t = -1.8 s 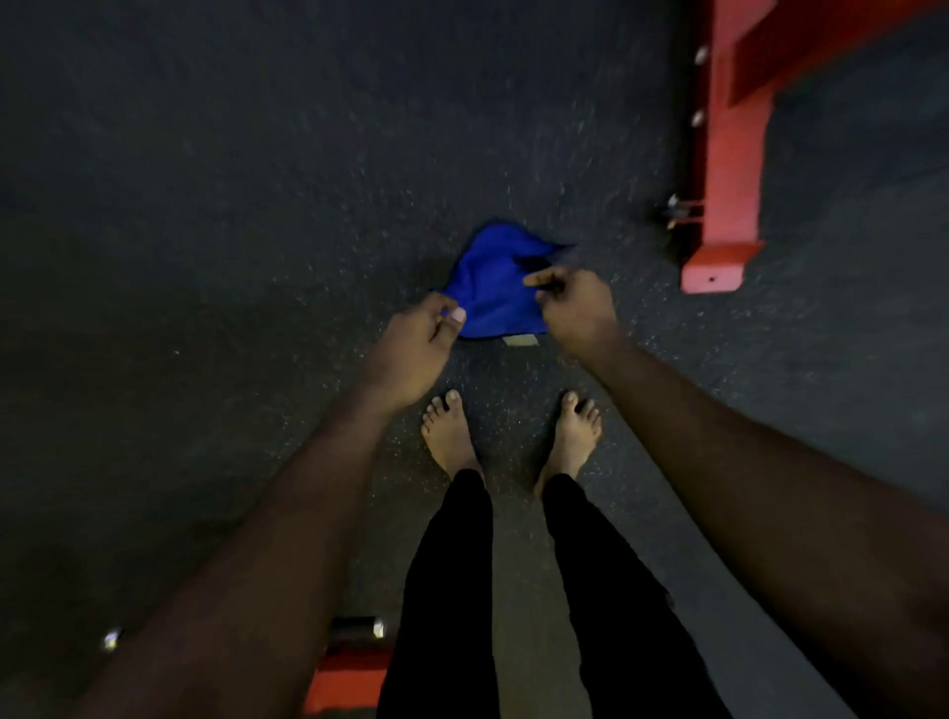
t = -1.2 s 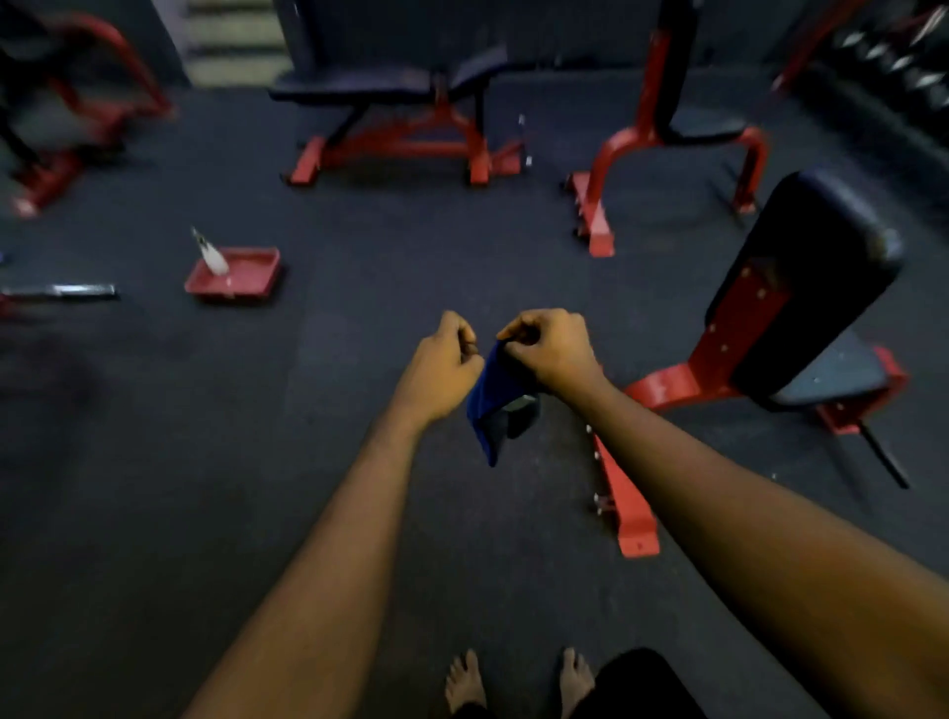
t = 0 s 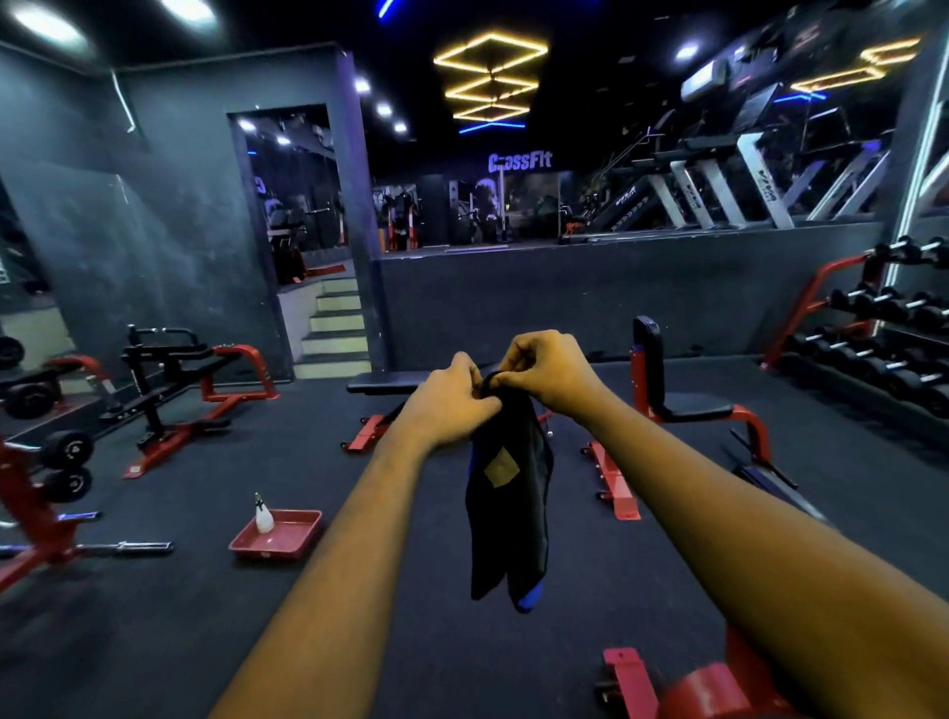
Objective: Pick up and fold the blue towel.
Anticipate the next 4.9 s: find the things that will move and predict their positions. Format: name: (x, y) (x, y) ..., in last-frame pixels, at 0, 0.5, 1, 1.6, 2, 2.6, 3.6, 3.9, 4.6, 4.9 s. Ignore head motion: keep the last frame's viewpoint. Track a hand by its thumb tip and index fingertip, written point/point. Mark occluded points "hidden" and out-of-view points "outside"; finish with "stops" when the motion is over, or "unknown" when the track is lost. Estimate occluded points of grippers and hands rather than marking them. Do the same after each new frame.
blue and black towel: (509, 489) (447, 498) (451, 456) (445, 508) (431, 486) (427, 549) (416, 543) (417, 533) (431, 522) (434, 521)
left hand: (494, 401)/(478, 390) (375, 344)/(388, 343) (347, 352)/(350, 358) (346, 373)/(354, 381) (362, 378)/(364, 384) (419, 391)/(408, 384) (392, 410)/(388, 406) (412, 414)/(398, 405) (400, 402)/(400, 406) (396, 424)/(394, 396)
right hand: (496, 382)/(505, 379) (509, 403)/(519, 402) (545, 365)/(530, 356) (519, 379)/(497, 384) (476, 394)/(461, 389) (429, 412)/(435, 409) (450, 404)/(453, 399) (438, 388)/(447, 385) (457, 434)/(472, 428) (470, 397)/(473, 392)

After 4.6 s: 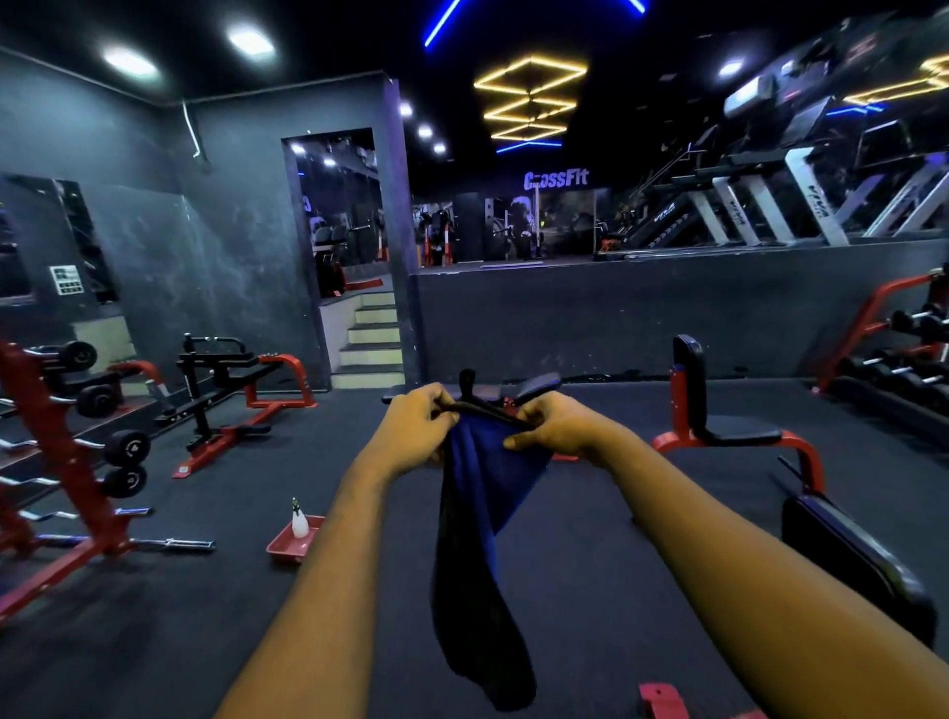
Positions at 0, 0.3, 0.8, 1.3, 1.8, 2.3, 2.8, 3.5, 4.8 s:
blue and black towel: (477, 534) (481, 533) (484, 539) (500, 520) (495, 520) (490, 525) (458, 470) (479, 449) (490, 497)
left hand: (450, 414)/(450, 418) (446, 435)/(445, 408) (450, 407)/(452, 409) (456, 436)/(445, 410) (484, 392)/(479, 404) (459, 368)/(495, 353) (358, 348)/(386, 311) (329, 426)/(341, 381) (429, 444)/(440, 403)
right hand: (504, 447)/(518, 442) (518, 411)/(521, 406) (521, 403)/(514, 396) (496, 401)/(482, 399) (517, 413)/(509, 414) (496, 475)/(491, 469) (525, 525)/(525, 530) (628, 423)/(634, 439) (494, 442)/(487, 410)

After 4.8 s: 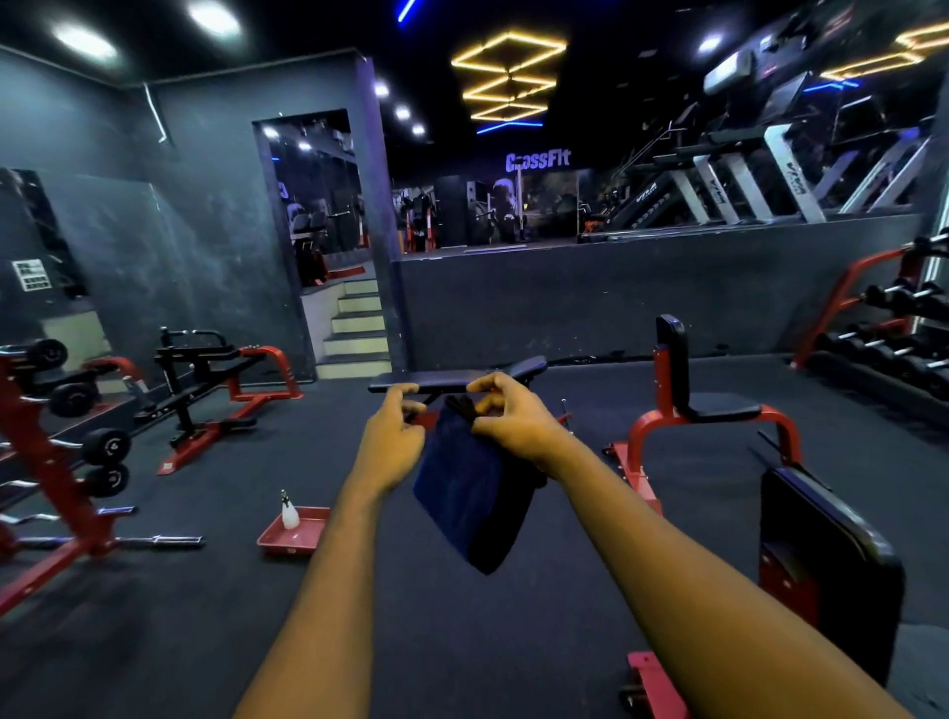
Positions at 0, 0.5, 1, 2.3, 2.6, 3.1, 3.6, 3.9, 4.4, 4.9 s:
blue and black towel: (474, 482) (416, 482) (362, 463) (339, 353) (349, 345) (358, 336) (356, 333) (362, 334) stops
left hand: (411, 432)/(422, 391) (388, 462)/(383, 456) (320, 450)/(312, 444) (319, 336)/(318, 336) (332, 331)/(332, 331) (342, 326)/(341, 325) (342, 325)/(342, 324) (350, 328)/(348, 326) (356, 326)/(356, 325) (368, 326)/(368, 326)
right hand: (477, 427)/(469, 396) (455, 446)/(445, 412) (381, 428)/(373, 423) (352, 332)/(349, 334) (359, 327)/(356, 328) (365, 324)/(366, 329) (363, 323)/(364, 327) (369, 327)/(369, 331) (373, 328)/(374, 332) (378, 331)/(375, 331)

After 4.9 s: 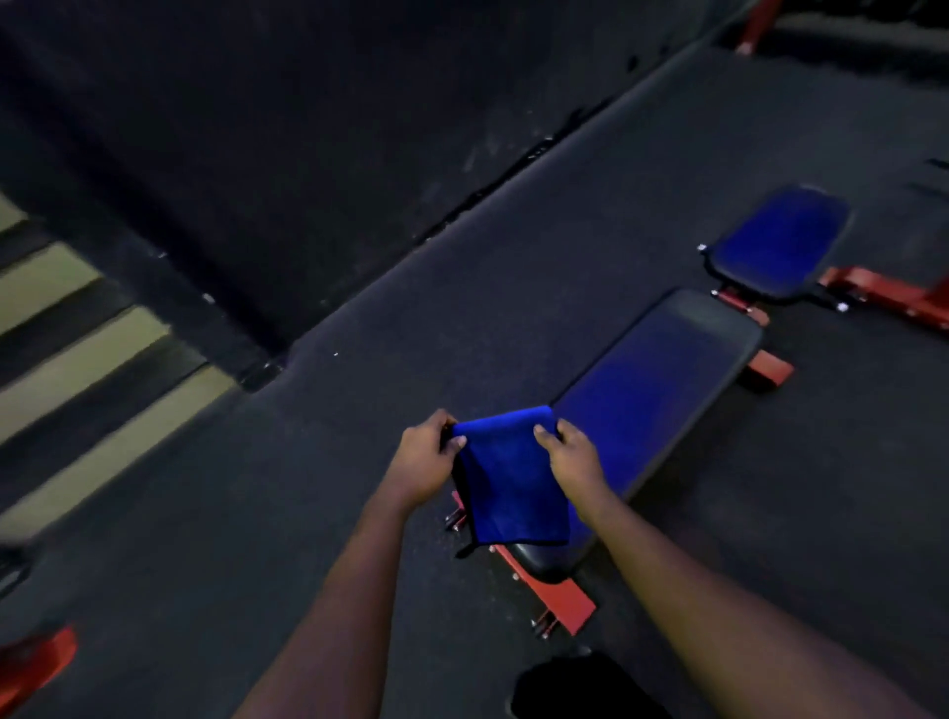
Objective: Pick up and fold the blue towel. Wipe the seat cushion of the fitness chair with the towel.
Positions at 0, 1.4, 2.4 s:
blue and black towel: (510, 477) (458, 481) (490, 498)
left hand: (455, 438)/(454, 437) (495, 448)/(495, 449) (468, 512)/(508, 519)
right hand: (537, 429)/(537, 441) (473, 509)/(483, 508) (487, 552)/(495, 542)

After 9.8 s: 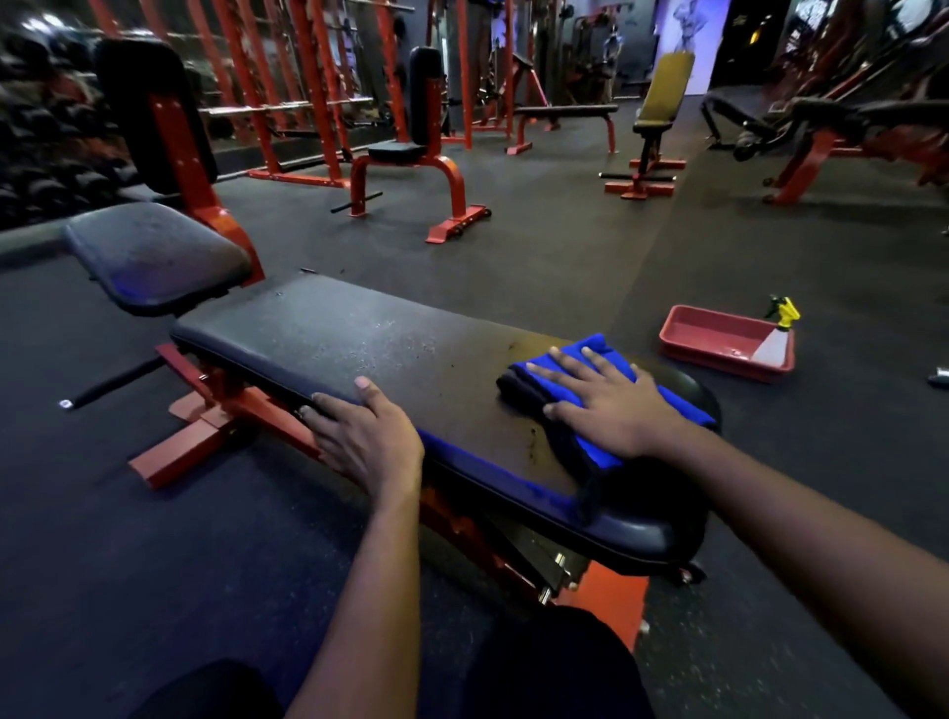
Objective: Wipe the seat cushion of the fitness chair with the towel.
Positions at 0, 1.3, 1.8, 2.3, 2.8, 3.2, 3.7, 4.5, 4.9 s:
blue and black towel: (601, 411) (520, 459) (517, 434) (539, 391) (533, 372) (515, 361) (501, 359) (468, 376) (449, 398)
left hand: (356, 381)/(309, 398) (340, 393)/(349, 362) (339, 391)/(350, 362) (333, 362)/(352, 340) (336, 366)/(358, 341) (339, 366)/(363, 342) (338, 366)/(360, 343) (284, 336)/(287, 321) (283, 335)/(290, 325)
right hand: (547, 403)/(531, 360) (461, 418)/(486, 373) (455, 388)/(484, 356) (486, 359)/(509, 328) (484, 355)/(494, 323) (464, 347)/(471, 317) (462, 349)/(461, 321) (429, 369)/(425, 337) (410, 387)/(402, 354)

